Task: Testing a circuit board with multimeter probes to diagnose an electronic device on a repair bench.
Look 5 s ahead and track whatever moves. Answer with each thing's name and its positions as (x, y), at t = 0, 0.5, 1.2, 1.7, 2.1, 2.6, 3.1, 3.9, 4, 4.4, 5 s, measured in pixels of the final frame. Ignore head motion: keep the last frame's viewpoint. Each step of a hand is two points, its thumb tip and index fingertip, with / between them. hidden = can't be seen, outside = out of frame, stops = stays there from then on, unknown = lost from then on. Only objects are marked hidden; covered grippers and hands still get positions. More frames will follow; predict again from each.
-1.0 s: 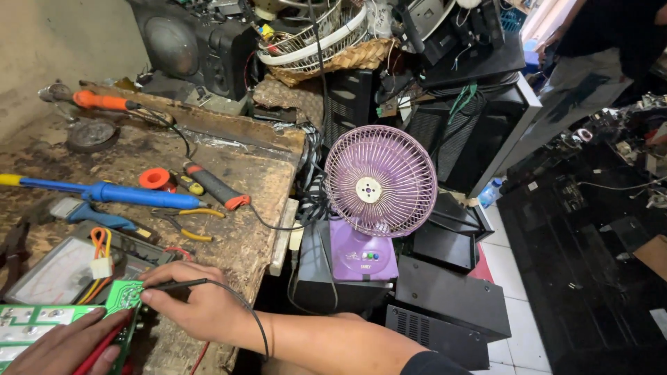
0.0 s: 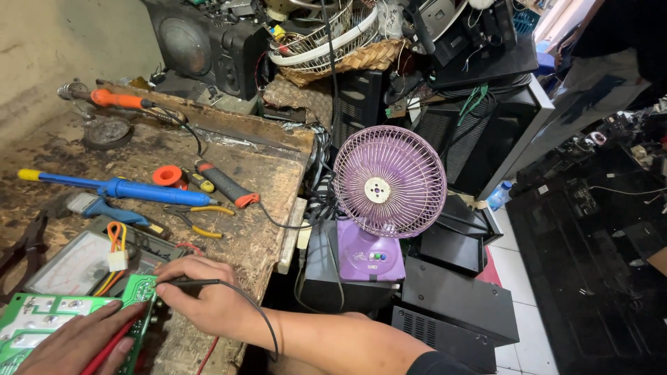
red multimeter probe: (110, 346) (108, 348) (97, 355) (99, 356) (98, 354) (96, 353) (87, 343) (84, 347) (83, 347) (83, 349) (87, 341)
black multimeter probe: (192, 282) (197, 282) (197, 279) (192, 287) (184, 290) (191, 285) (188, 292) (172, 318) (170, 319) (178, 312) (180, 275)
left hand: (127, 343)/(142, 299) (124, 344)/(141, 300) (114, 344)/(127, 314) (118, 343)/(128, 312) (116, 343)/(128, 312) (111, 343)/(124, 313) (100, 337)/(111, 319) (97, 343)/(109, 325) stops
right hand: (161, 286)/(161, 281) (162, 286)/(164, 285) (159, 286)/(155, 283) (155, 292)/(150, 288) (150, 296)/(145, 289) (154, 290)/(149, 285) (146, 303)/(142, 295) (134, 324)/(129, 313) (132, 324)/(127, 314) (138, 313)/(134, 304) (148, 280)/(151, 277)

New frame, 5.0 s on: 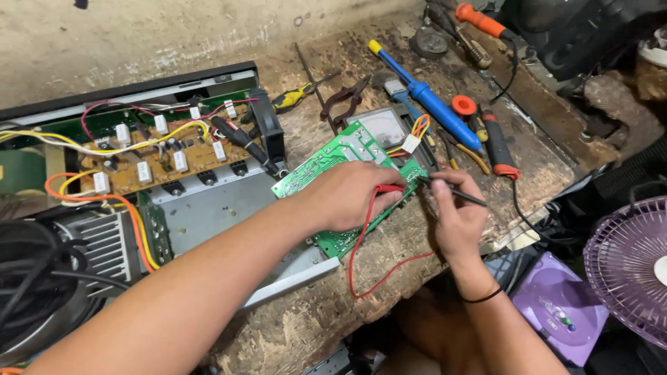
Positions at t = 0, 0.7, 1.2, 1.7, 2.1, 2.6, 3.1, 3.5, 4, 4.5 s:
black multimeter probe: (459, 194) (461, 182) (459, 187) (463, 191) (463, 194) (463, 199) (461, 200) (453, 206) (450, 210) (456, 208)
left hand: (397, 195)/(400, 189) (396, 195)/(400, 189) (398, 195)/(402, 189) (396, 193)/(398, 189) (397, 194)/(399, 191) (397, 193)/(400, 189) (394, 190)/(398, 188) (389, 190)/(390, 190) (390, 190)/(389, 193) (389, 191)/(386, 195)
right hand: (436, 179)/(436, 178) (431, 175)/(432, 182) (432, 174)/(433, 182) (439, 175)/(437, 180) (436, 177)/(434, 186) (438, 177)/(434, 185) (435, 181)/(434, 188) (424, 187)/(424, 194) (423, 191)/(421, 200) (427, 189)/(426, 196)

